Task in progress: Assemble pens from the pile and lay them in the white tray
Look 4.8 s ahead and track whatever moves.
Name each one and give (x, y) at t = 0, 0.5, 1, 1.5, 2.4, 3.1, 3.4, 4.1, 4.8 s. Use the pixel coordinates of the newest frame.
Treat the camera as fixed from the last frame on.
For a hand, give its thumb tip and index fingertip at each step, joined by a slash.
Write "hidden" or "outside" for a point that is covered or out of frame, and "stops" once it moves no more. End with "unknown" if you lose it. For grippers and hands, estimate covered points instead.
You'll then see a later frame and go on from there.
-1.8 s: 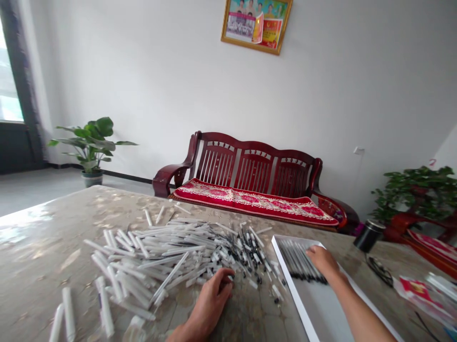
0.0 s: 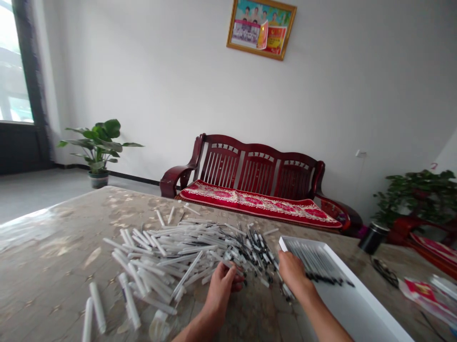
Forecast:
thin black pen refill: hidden hidden (272, 259) (245, 272) (252, 254) hidden hidden hidden hidden
right hand: (283, 262)/(278, 260) (283, 263)/(275, 262) (279, 266)/(272, 263) (255, 280)/(245, 282) (261, 249)/(256, 243) (256, 269)/(252, 269) (254, 268)/(251, 266) (251, 269)/(248, 268) (253, 267)/(247, 277)

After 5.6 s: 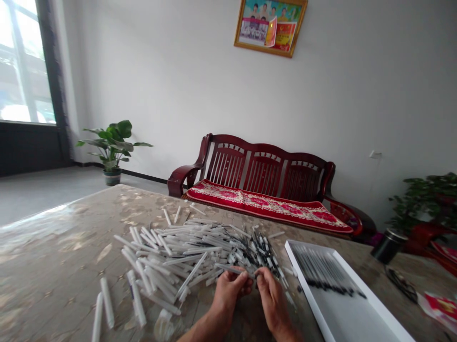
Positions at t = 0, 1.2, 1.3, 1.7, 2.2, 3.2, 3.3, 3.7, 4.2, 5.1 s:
translucent pen barrel: (236, 270) (241, 279) (245, 278) (246, 304) (238, 268) (239, 265) (239, 265) (240, 266) stops
clear pen cap: hidden hidden hidden hidden (282, 277) (265, 269) (265, 270) (261, 271) (260, 270) hidden
left hand: (251, 273)/(245, 275) (256, 282)/(251, 285) (251, 275)/(254, 288) (252, 281)/(254, 301) (240, 262)/(238, 264) (240, 260)/(237, 266) (240, 260)/(237, 266) (241, 261)/(238, 266) (240, 261)/(237, 267) (245, 267)/(243, 268)
right hand: (258, 274)/(253, 282) (265, 274)/(261, 294) (269, 273)/(267, 296) (269, 270)/(265, 283) (284, 281)/(278, 277) (267, 267)/(267, 267) (265, 269)/(266, 269) (260, 271)/(262, 269) stops

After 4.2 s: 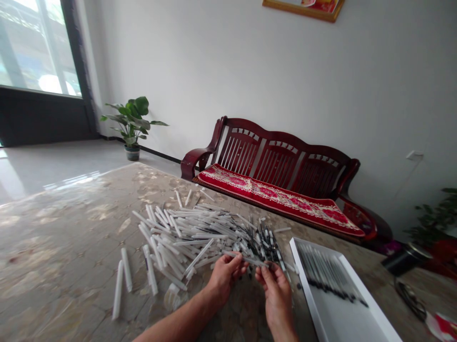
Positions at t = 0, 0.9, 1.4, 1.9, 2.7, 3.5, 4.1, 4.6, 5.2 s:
translucent pen barrel: (243, 257) (247, 258) (303, 251) hidden hidden hidden hidden hidden hidden
left hand: (244, 253)/(241, 257) (248, 261)/(246, 260) (251, 267)/(248, 258) (242, 259)/(242, 257) (240, 257)/(241, 255) (237, 256)/(238, 253) (238, 255)/(239, 253) (245, 254)/(243, 261) (245, 254)/(241, 258)
right hand: (264, 266)/(266, 264) (262, 267)/(263, 266) (301, 247)/(300, 248) unknown

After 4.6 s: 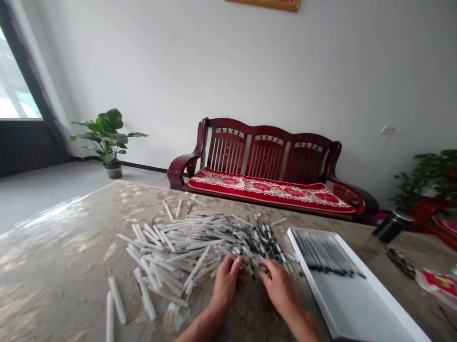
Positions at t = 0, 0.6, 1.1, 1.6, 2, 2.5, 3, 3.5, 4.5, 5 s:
translucent pen barrel: (237, 257) (235, 256) (227, 252) (225, 250) (231, 253) (237, 259) (235, 255) (235, 254) (234, 252) (231, 250)
thin black pen refill: hidden (267, 247) (268, 259) (258, 272) (261, 271) (255, 265) hidden hidden hidden hidden
small pen tip: hidden hidden hidden hidden hidden hidden (256, 264) (253, 261) (251, 254) hidden
left hand: (243, 255)/(243, 262) (243, 255)/(241, 259) (237, 250)/(237, 256) (234, 247)/(233, 252) (238, 249)/(237, 254) (250, 263)/(249, 263) (242, 254)/(239, 255) (243, 254)/(239, 254) (243, 254)/(240, 253) (242, 250)/(239, 250)
right hand: (264, 272)/(257, 266) (271, 253)/(270, 254) (276, 266)/(271, 267) (274, 283)/(269, 284) (276, 279)/(271, 281) (256, 265)/(258, 267) (258, 265)/(252, 264) (258, 265)/(252, 264) (255, 257)/(250, 255) (251, 252)/(247, 253)

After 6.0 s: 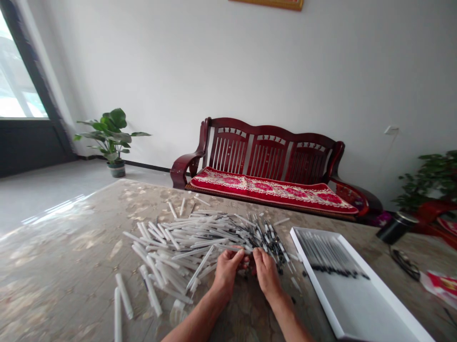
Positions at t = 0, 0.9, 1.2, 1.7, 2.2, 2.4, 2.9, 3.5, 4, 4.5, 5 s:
translucent pen barrel: (235, 250) (237, 252) (237, 251) (240, 252) (241, 254) (244, 253) (248, 260) (247, 255) stops
clear pen cap: hidden hidden hidden hidden hidden hidden hidden (287, 258) (267, 265) (265, 265) (261, 264)
left hand: (246, 250)/(243, 251) (249, 254)/(247, 255) (249, 253)/(246, 255) (250, 254)/(247, 256) (252, 258)/(248, 258) (251, 254)/(253, 261) (251, 254)/(249, 259) (247, 253)/(245, 252) (247, 254)/(245, 253) (246, 253)/(244, 252) (249, 257)/(246, 256)
right hand: (255, 248)/(251, 260) (254, 252)/(252, 261) (254, 252)/(252, 262) (255, 252)/(252, 265) (255, 251)/(254, 270) (262, 248)/(263, 267) (280, 250)/(279, 247) (292, 261)/(288, 260) (268, 268)/(262, 261) (267, 268)/(260, 262) (265, 269)/(258, 261)

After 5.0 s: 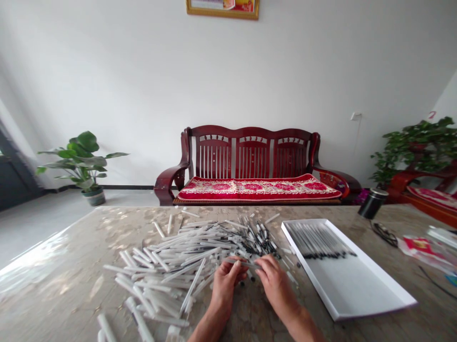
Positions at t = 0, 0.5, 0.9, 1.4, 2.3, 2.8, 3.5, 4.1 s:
translucent pen barrel: (240, 262) (241, 263) (241, 259) (298, 234) hidden hidden hidden hidden
left hand: (241, 261)/(240, 261) (243, 264)/(242, 264) (238, 262)/(238, 257) (245, 266)/(241, 261) (240, 262)/(238, 265) (232, 260)/(231, 261) (234, 265)/(237, 254) (230, 256)/(234, 259)
right hand: (261, 269)/(252, 264) (256, 272)/(250, 270) (254, 259)/(254, 253) (294, 221)/(291, 225) (275, 234)/(271, 232) (233, 245)/(230, 244) (239, 265)/(238, 275) (288, 253)/(280, 249)

